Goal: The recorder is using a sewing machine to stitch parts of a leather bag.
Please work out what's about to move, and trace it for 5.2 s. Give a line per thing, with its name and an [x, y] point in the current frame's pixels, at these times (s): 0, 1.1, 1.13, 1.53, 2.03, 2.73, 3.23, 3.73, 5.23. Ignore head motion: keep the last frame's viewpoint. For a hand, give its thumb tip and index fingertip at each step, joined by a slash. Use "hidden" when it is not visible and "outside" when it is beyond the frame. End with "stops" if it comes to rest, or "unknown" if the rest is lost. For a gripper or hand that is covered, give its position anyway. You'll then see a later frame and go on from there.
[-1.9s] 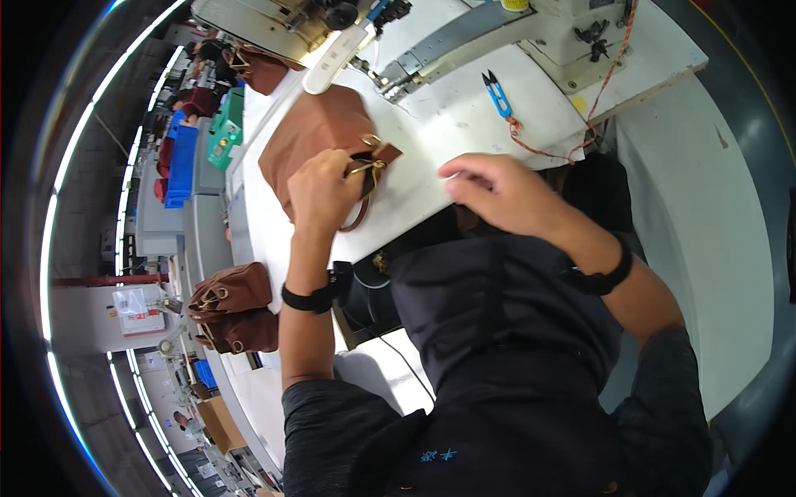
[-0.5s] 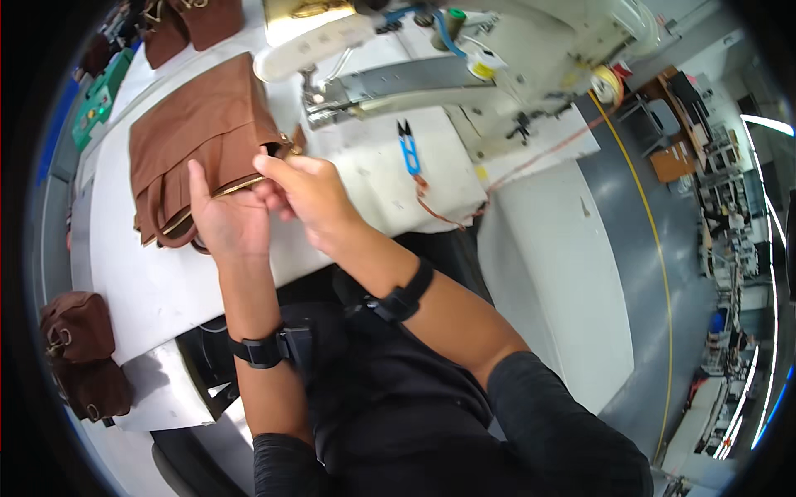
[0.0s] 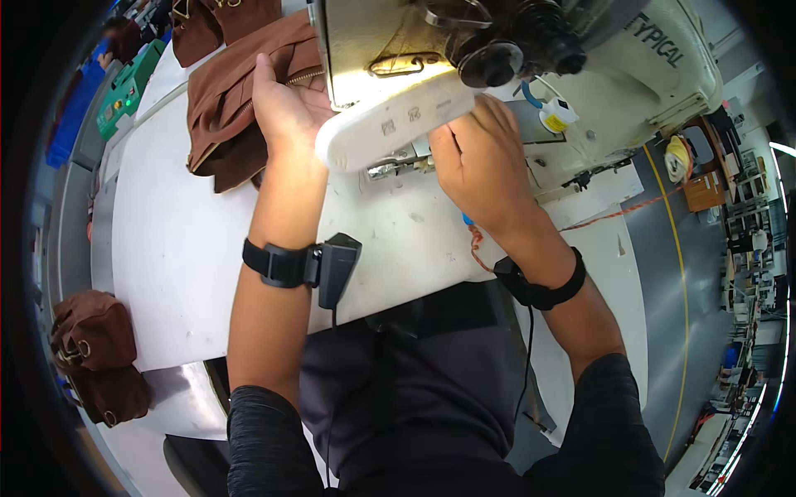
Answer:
brown leather handbag with zipper: [249, 97] [268, 118] [267, 119] [274, 134] [265, 154] [262, 145] [267, 145] [272, 147] [285, 119]
left hand: [256, 53]/[319, 26] [262, 121]/[304, 77] [260, 126]/[302, 80] [265, 158]/[307, 112] [303, 114]/[334, 80] [337, 138]/[343, 117] [342, 145]/[349, 124] [350, 158]/[356, 136] [288, 159]/[284, 159]
right hand: [427, 125]/[428, 109] [391, 111]/[394, 115] [389, 111]/[390, 117] [401, 132]/[424, 140] [382, 100]/[409, 117] [385, 102]/[397, 110] [389, 97]/[402, 97] [392, 105]/[400, 103] [389, 108]/[402, 107]

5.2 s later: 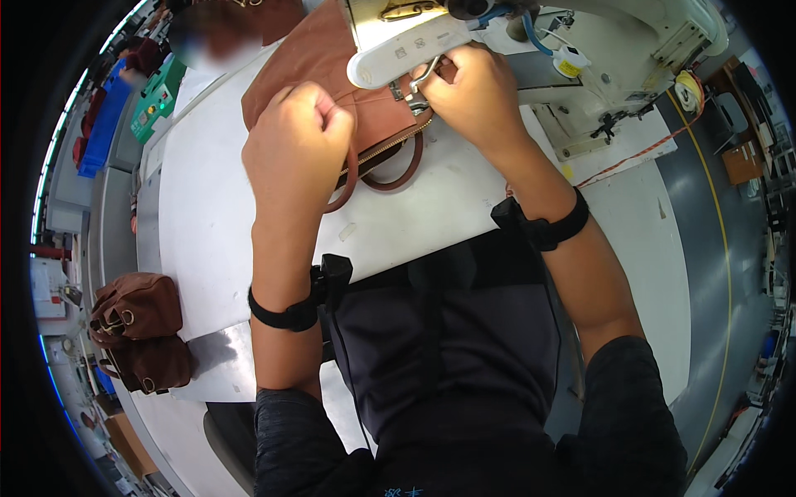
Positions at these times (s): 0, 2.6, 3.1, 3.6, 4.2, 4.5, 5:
brown leather handbag with zipper: [321, 84] [314, 109] [309, 101] [309, 109] [309, 105] [311, 106] [306, 110]
left hand: [326, 117]/[323, 118] [375, 128]/[394, 105] [375, 138]/[394, 107] [373, 139]/[397, 106] [368, 146]/[398, 107] stops

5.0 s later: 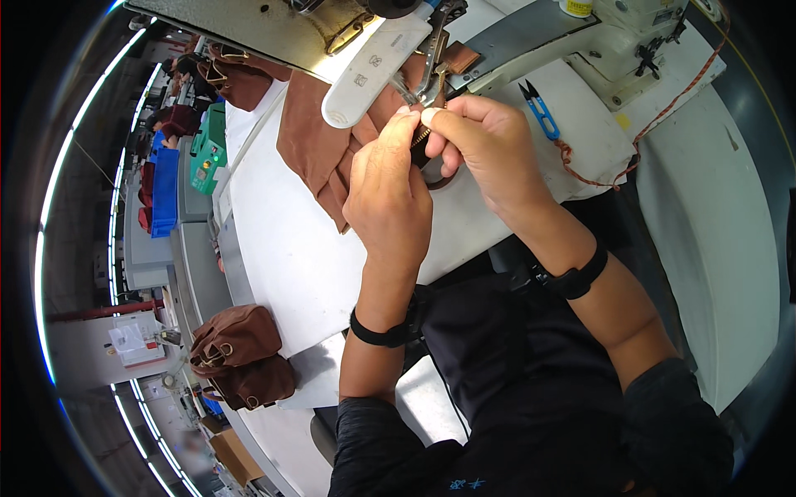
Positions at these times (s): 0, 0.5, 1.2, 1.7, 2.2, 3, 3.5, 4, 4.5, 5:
brown leather handbag with zipper: [330, 143] [325, 142] [323, 132] [324, 135] [320, 138] [324, 143] [318, 141] [318, 144] [359, 166] [411, 245]
left hand: [401, 157]/[414, 111] [408, 136]/[413, 114] [415, 130]/[415, 117] [409, 124]/[412, 114] [408, 120]/[411, 111] [403, 122]/[409, 111] [404, 123]/[408, 113] [405, 120]/[407, 110] [377, 97]/[376, 89] [398, 121]/[395, 120]
right hand: [428, 113]/[429, 132] [430, 101]/[428, 123] [423, 72]/[430, 84] [424, 74]/[434, 91] [419, 76]/[428, 86] [418, 78]/[427, 93] [424, 79]/[431, 96] [423, 79]/[431, 96] [424, 75]/[427, 91] [427, 77]/[428, 84]

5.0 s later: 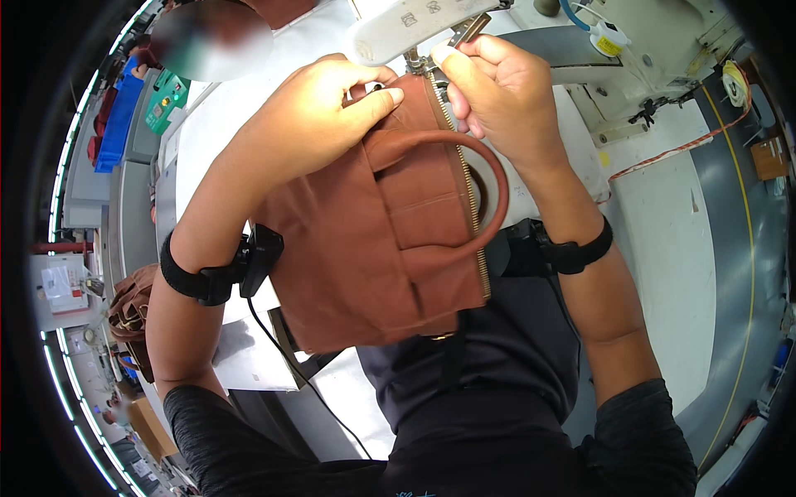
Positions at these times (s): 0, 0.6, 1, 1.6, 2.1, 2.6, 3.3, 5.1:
brown leather handbag with zipper: [367, 230] [379, 224] [383, 221] [380, 223] [388, 227] [388, 233] [386, 217] [390, 217]
left hand: [392, 92]/[385, 92] [393, 82]/[400, 78] [382, 81]/[390, 77] [382, 89]/[385, 90] [394, 96]/[394, 89] [401, 89]/[399, 94] [393, 67]/[393, 61] [467, 270]/[479, 266]
right hand: [441, 56]/[436, 64] [496, 104]/[478, 88] [453, 116]/[417, 125] [423, 119]/[413, 130] [426, 130]/[420, 142] [444, 152]/[427, 144] [441, 119]/[420, 109] [490, 243]/[483, 267]

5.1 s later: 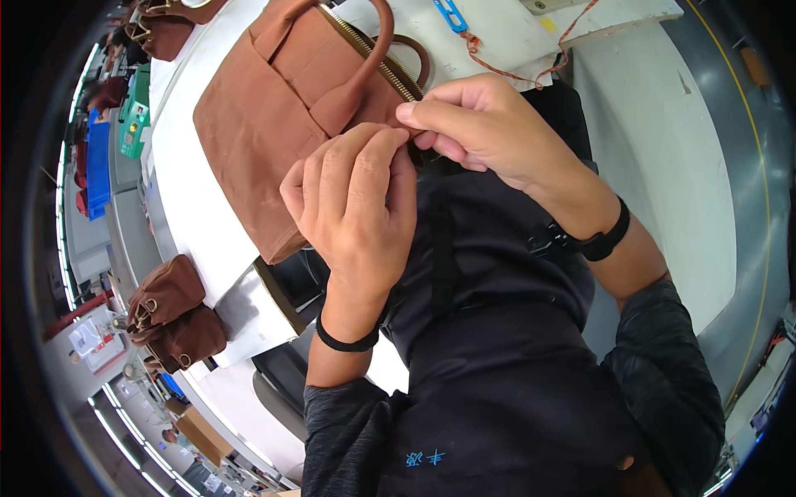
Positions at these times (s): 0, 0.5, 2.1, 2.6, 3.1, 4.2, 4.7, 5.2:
brown leather handbag with zipper: [292, 114] [293, 117] [271, 95] [284, 76] [285, 87] [284, 116] [280, 114] [251, 95]
left hand: [397, 150]/[398, 135] [394, 146]/[395, 136] [345, 120]/[333, 98] [351, 132]/[351, 116] [368, 152]/[372, 148] [382, 155]/[384, 146] [383, 162]/[381, 153] [389, 98]/[393, 42]
right hand: [402, 108]/[414, 142] [396, 111]/[412, 139] [370, 114]/[363, 112] [386, 125]/[364, 108] [365, 124]/[366, 153] [397, 112]/[399, 148] [393, 127]/[398, 157] [393, 133]/[400, 162]

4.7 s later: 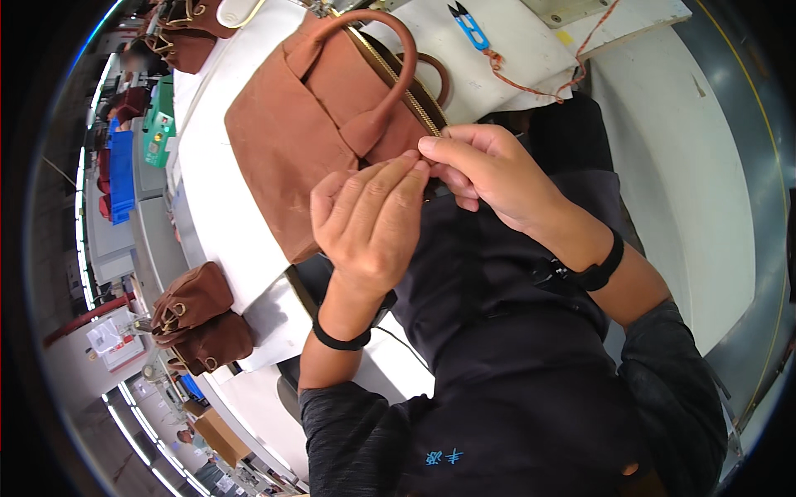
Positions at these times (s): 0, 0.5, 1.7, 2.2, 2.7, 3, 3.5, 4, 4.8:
brown leather handbag with zipper: [317, 130] [287, 112] [298, 93] [288, 86] [281, 86] [281, 83] [266, 80] [253, 78] [259, 84]
left hand: [416, 177]/[414, 169] [421, 117]/[423, 64] [380, 128]/[356, 66] [361, 81]/[341, 35] [355, 57]/[335, 21] [354, 58]/[336, 22] [353, 75]/[344, 34] [335, 59]/[336, 28] [355, 58]/[332, 33]
right hand: [425, 144]/[430, 172] [425, 149]/[432, 177] [421, 146]/[441, 195] [401, 105]/[424, 149] [387, 77]/[405, 114] [385, 79]/[402, 113] [372, 62]/[385, 93] [355, 39]/[356, 58] [353, 16]/[349, 46]

